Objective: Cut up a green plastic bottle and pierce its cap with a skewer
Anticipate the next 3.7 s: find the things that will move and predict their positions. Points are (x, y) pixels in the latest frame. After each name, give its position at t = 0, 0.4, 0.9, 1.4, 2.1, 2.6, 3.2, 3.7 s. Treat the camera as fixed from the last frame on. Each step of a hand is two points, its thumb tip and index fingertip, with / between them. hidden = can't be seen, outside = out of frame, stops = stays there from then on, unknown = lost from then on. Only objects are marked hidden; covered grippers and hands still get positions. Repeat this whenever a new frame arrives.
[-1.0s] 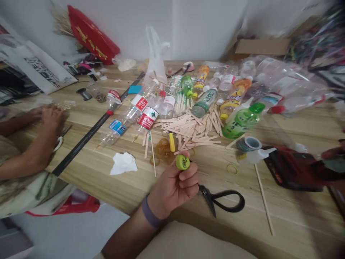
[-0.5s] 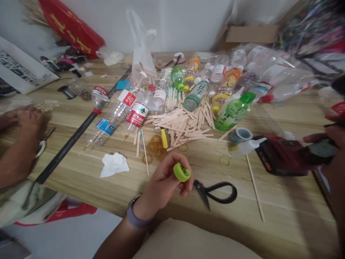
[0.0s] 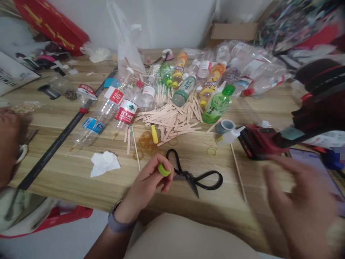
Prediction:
yellow-green bottle cap: (164, 170) (153, 181) (158, 167) (169, 160) (181, 151) (179, 150) (176, 150) (176, 150)
black scissors: (188, 176) (191, 179) (225, 199) (231, 151) (195, 143) (203, 143) (196, 158) (197, 155)
left hand: (171, 166)/(166, 172) (155, 173)/(151, 178) (170, 163)/(166, 147) (191, 154)/(193, 164) (178, 142)/(180, 138) unknown
right hand: (245, 171)/(240, 161) (206, 179)/(198, 181) (244, 195)/(237, 201) (208, 167)/(203, 144) (180, 153)/(189, 141) (192, 156)/(196, 145) (196, 170)/(197, 161) (202, 165)/(201, 161)

